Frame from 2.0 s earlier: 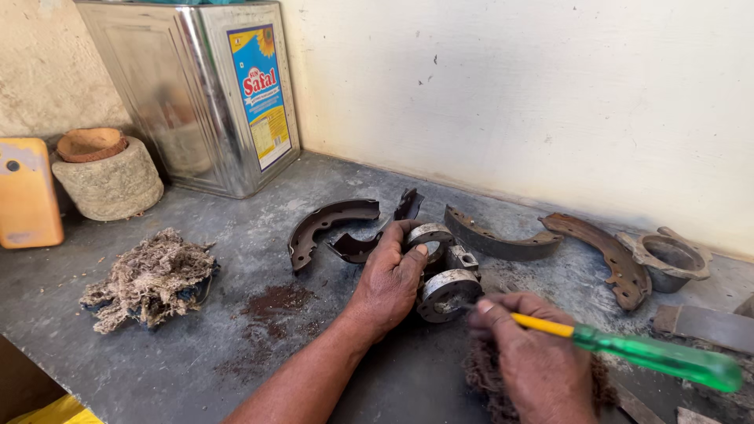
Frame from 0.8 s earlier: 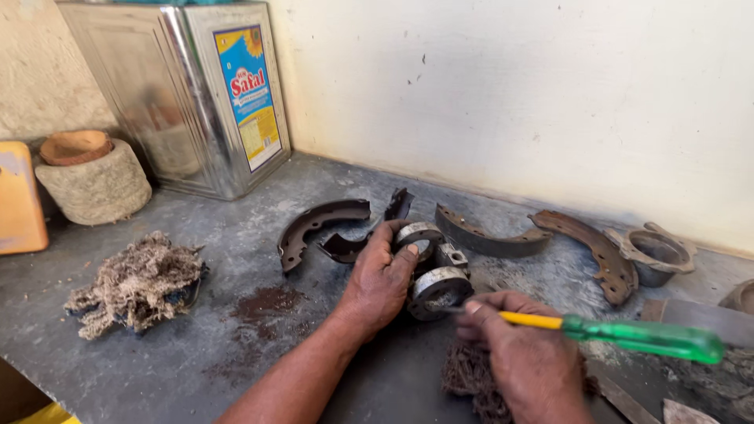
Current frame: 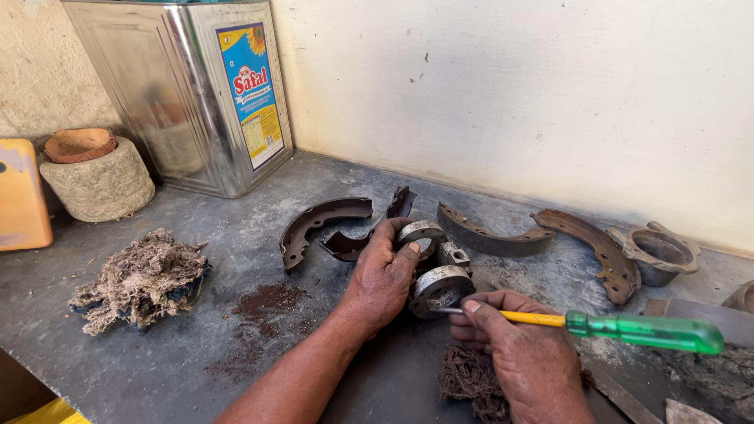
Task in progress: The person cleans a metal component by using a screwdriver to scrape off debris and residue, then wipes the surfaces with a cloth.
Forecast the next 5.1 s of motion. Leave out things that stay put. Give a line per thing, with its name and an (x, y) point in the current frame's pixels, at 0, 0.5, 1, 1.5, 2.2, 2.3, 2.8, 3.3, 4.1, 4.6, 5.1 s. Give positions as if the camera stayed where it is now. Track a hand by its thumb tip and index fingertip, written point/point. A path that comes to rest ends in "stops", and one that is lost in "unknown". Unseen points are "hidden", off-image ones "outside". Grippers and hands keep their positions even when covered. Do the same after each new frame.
green and yellow screwdriver: (580, 324) (569, 324) (588, 348) (575, 344) (592, 330) (586, 329) (576, 334) (572, 333) (567, 333) (576, 329) (583, 327)
left hand: (415, 243)/(415, 226) (416, 242)/(413, 226) (412, 273)/(421, 223) (400, 262)/(412, 221) stops
right hand: (471, 299)/(465, 305) (465, 298)/(462, 305) (486, 292)/(489, 289) (462, 304)/(459, 309) (485, 290)/(481, 297) (480, 294)/(475, 301) (476, 302)/(473, 309) (472, 297)/(469, 305) (470, 300)/(475, 309) (472, 301)/(467, 305) (474, 302)/(464, 303)

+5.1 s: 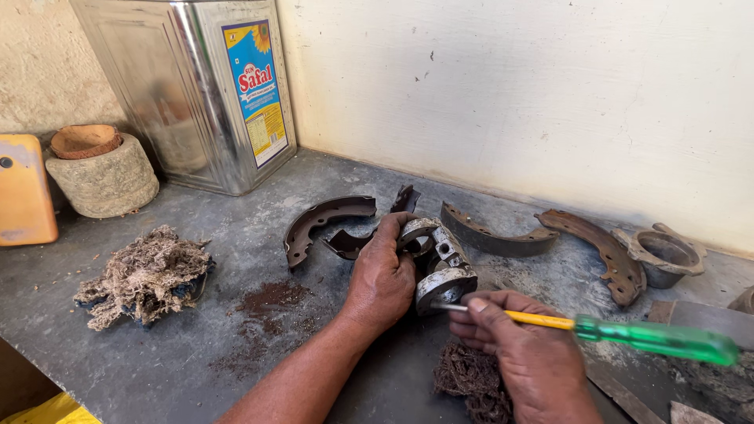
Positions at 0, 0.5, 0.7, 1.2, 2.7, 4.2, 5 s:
green and yellow screwdriver: (588, 329) (584, 324) (580, 322) (578, 333) (578, 350) (584, 367) (576, 349)
right hand: (478, 302)/(468, 304) (474, 304)/(465, 304) (471, 297)/(463, 299) (467, 297)/(460, 301) (479, 295)/(478, 288) (486, 307)/(485, 298) (482, 297)/(480, 298)

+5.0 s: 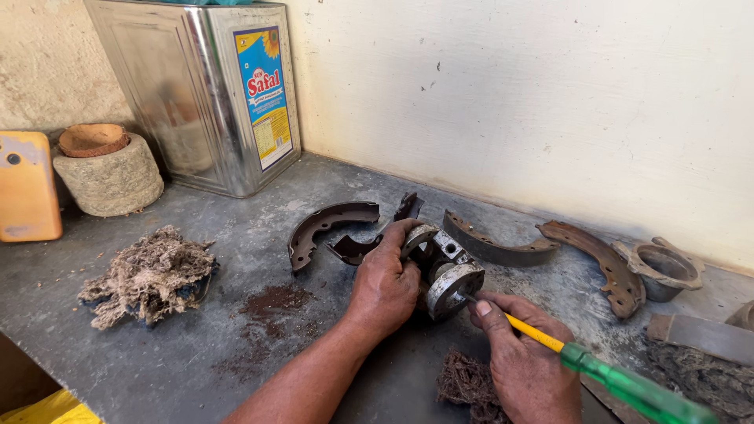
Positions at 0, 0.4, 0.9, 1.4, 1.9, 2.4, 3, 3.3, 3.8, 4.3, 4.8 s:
green and yellow screwdriver: (575, 357) (583, 367) (589, 366) (582, 358) (589, 354) (597, 349) (584, 360) (588, 365) (596, 366) (575, 370) (568, 361)
left hand: (408, 266)/(415, 225) (409, 266)/(418, 226) (408, 267)/(417, 227) (410, 266)/(418, 224) (409, 267)/(417, 226) (411, 265)/(419, 225) (421, 260)/(418, 229) (427, 254)/(419, 237) (403, 271)/(414, 223) (419, 234)/(417, 231) (425, 240)/(421, 230)

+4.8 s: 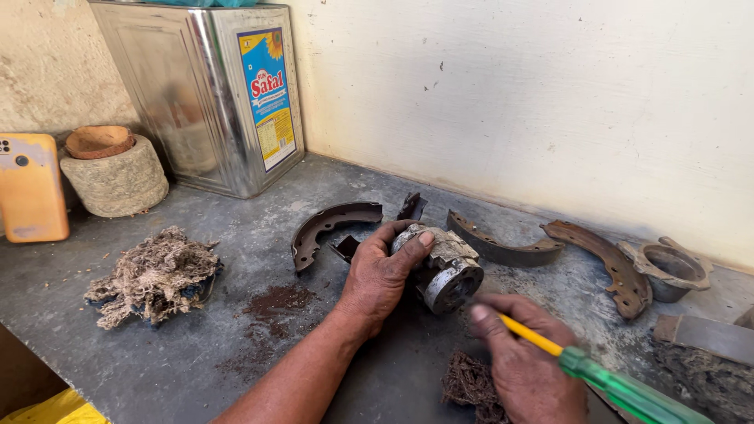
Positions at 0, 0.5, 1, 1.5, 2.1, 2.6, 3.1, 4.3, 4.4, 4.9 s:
green and yellow screwdriver: (575, 362) (581, 357) (575, 349) (578, 363) (585, 347) (586, 346) (585, 345) (602, 343) (600, 349) (599, 359)
left hand: (430, 238)/(426, 228) (430, 236)/(426, 228) (430, 235)/(428, 228) (431, 237)/(424, 227) (430, 236)/(426, 230) (431, 238)/(426, 231) (431, 238)/(425, 230) (431, 237)/(427, 232) (430, 236)/(428, 230) (416, 252)/(422, 222)
right hand: (478, 309)/(480, 307) (486, 299)/(484, 298) (480, 300)/(473, 300) (484, 304)/(485, 300) (487, 302)/(479, 307) (482, 293)/(470, 295) (482, 295)/(472, 298) (496, 303)/(486, 307) (490, 306)/(475, 304) (492, 305)/(484, 294)

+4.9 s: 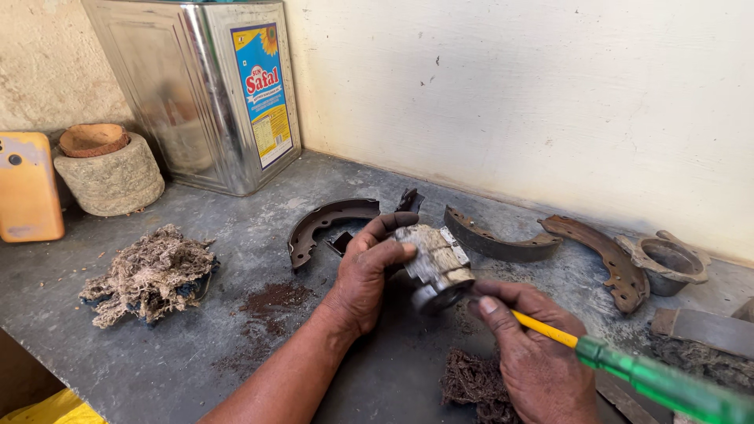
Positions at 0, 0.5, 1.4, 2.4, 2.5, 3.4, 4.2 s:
green and yellow screwdriver: (591, 352) (533, 387) (568, 347) (585, 337) (576, 337) (597, 374) (588, 371)
dark brown cleaning rag: (478, 385) (478, 385) (478, 385) (478, 385) (478, 385) (478, 385) (465, 344)
left hand: (409, 248)/(415, 218) (423, 239)/(417, 228) (439, 254)/(430, 234) (437, 249)/(433, 236) (437, 249)/(432, 238) (428, 243)/(425, 235) (425, 234)/(423, 236)
right hand: (485, 300)/(477, 290) (451, 331)/(446, 306) (473, 319)/(470, 311) (479, 308)/(478, 306) (473, 315)/(472, 312) (664, 338)/(650, 320) (474, 321)/(481, 302)

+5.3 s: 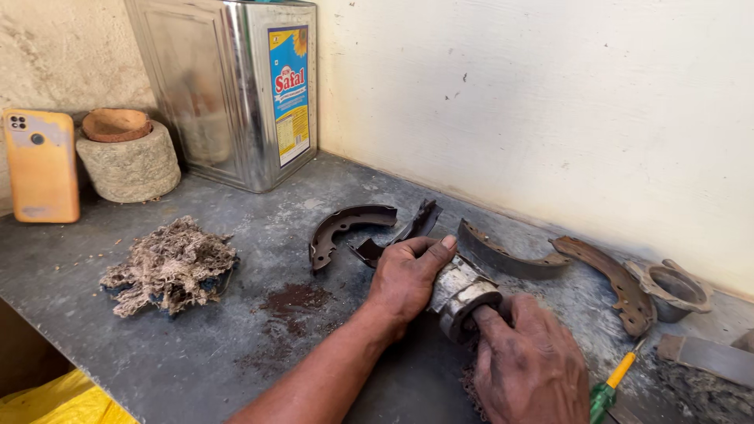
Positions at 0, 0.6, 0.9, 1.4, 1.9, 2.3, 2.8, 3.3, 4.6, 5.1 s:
cylindrical metal component: (462, 294) (461, 292) (463, 291) (456, 294) (461, 293) (467, 292) (485, 282) (466, 290) (476, 290) (462, 298)
dark brown cleaning rag: (474, 367) (487, 380) (493, 370) (458, 388) (472, 380) (488, 379) (505, 366) (482, 367) (479, 367) (467, 379)
left hand: (453, 240)/(455, 253) (447, 238)/(452, 258) (449, 237)/(449, 252) (445, 238)/(452, 258) (446, 236)/(448, 253) (452, 238)/(442, 250) (485, 264)/(462, 229) (478, 263)/(457, 240) (489, 270)/(461, 233) (458, 260)/(449, 243)
right hand: (483, 336)/(477, 303) (503, 333)/(481, 320) (523, 319)/(502, 312) (470, 350)/(459, 322) (466, 332)/(468, 318) (506, 345)/(506, 327) (519, 293)/(494, 295) (465, 322)/(471, 298) (503, 299)/(490, 305) (492, 342)/(475, 320)

